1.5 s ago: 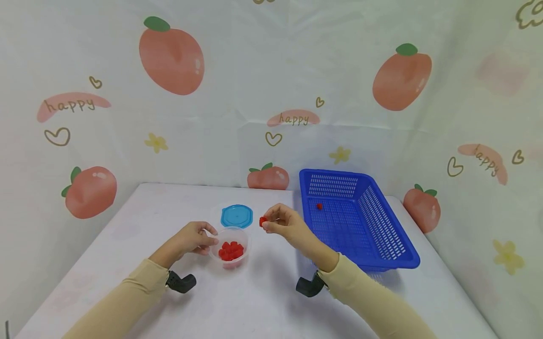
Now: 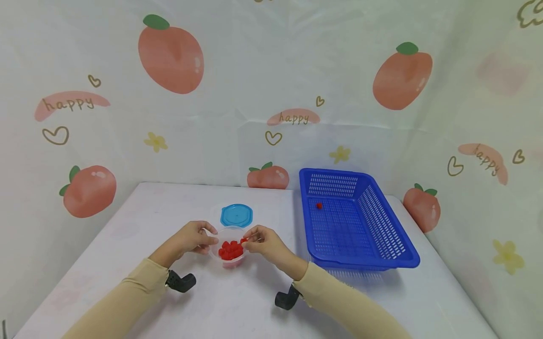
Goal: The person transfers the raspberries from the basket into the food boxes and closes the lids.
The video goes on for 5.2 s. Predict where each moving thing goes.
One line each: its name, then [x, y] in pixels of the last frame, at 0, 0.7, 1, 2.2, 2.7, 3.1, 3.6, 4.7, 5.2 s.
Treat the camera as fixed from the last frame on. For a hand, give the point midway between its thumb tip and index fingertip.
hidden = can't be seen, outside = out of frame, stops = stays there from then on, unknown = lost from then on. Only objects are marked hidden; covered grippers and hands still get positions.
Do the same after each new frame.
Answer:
right hand: [241, 244] [241, 246] [241, 246] [274, 204] [322, 161] [330, 182] [321, 191] [314, 209] [313, 212]

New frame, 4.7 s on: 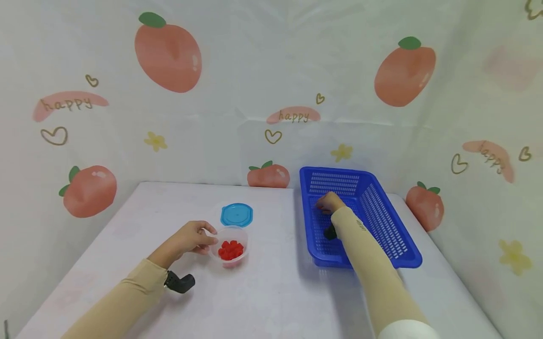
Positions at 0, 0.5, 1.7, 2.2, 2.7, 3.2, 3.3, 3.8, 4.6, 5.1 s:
red raspberry: hidden [319, 210] [320, 174] [286, 190] [254, 226] [241, 244] stops
right hand: [314, 208] [314, 211] [318, 171] [285, 191] [252, 227] [237, 246] stops

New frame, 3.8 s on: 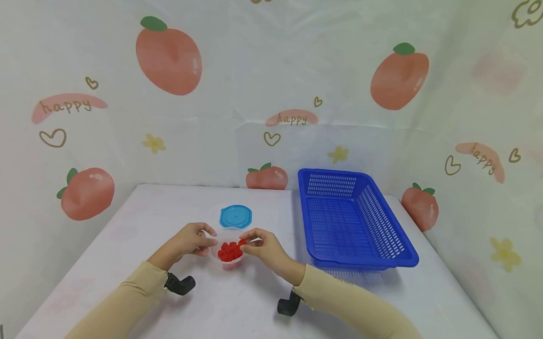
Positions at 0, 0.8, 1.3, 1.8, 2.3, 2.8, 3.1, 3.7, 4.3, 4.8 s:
left hand: [212, 241] [212, 241] [213, 241] [212, 241] [212, 241] [209, 237] [208, 228] [212, 198] [217, 205] [220, 208]
right hand: [237, 245] [237, 245] [237, 245] [238, 245] [239, 244] [240, 238] [243, 220] [251, 187] [252, 201] [250, 203]

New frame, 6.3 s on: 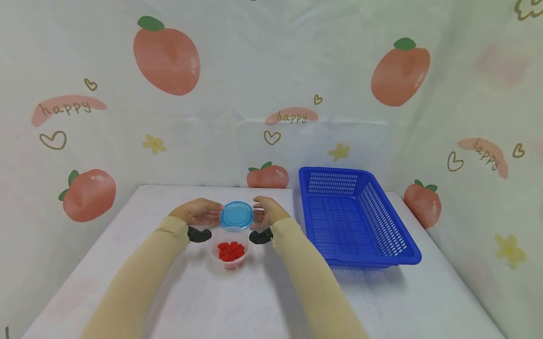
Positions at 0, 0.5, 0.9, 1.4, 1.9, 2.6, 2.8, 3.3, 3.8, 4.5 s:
blue plastic lid: [237, 215] [234, 206] [231, 198] [229, 198] [229, 209] [229, 212] [229, 212] [229, 216] [229, 231] [228, 242]
left hand: [219, 208] [216, 202] [213, 192] [208, 196] [209, 212] [209, 215] [208, 212] [207, 214] [209, 229] [210, 239]
right hand: [250, 204] [245, 201] [242, 195] [243, 196] [246, 205] [244, 211] [244, 212] [243, 214] [243, 228] [242, 239]

